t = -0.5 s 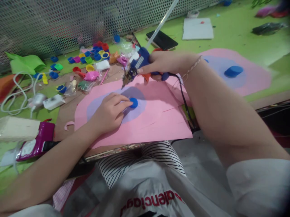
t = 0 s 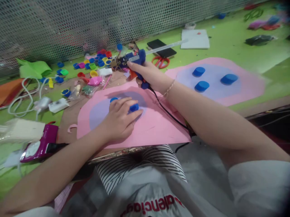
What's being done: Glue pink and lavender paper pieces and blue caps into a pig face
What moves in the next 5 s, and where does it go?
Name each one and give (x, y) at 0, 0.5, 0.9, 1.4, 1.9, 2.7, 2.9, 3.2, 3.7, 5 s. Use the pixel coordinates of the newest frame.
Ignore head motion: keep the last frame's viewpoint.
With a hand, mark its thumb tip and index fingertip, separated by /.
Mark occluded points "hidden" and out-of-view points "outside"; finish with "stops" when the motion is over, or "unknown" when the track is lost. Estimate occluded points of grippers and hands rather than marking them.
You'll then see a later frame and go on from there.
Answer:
blue hot glue gun: (135, 60) (132, 63) (132, 64) (132, 65) (130, 65) (132, 66) (132, 65) (134, 66) (135, 62) (136, 62)
left hand: (133, 121)/(141, 112) (131, 115)/(138, 107) (135, 117)/(141, 106) (136, 111)/(138, 102) (136, 111)/(139, 103) (130, 113)/(135, 98) (108, 91)/(107, 75) (92, 84)/(83, 69) (89, 77)/(83, 65) unknown
right hand: (127, 61)/(132, 70) (124, 66)/(129, 71) (124, 66)/(130, 72) (124, 66)/(129, 73) (123, 68)/(128, 75) (126, 67)/(129, 71) (127, 66)/(128, 71) (129, 67)/(129, 71) (129, 62)/(132, 67) (128, 62)/(132, 66)

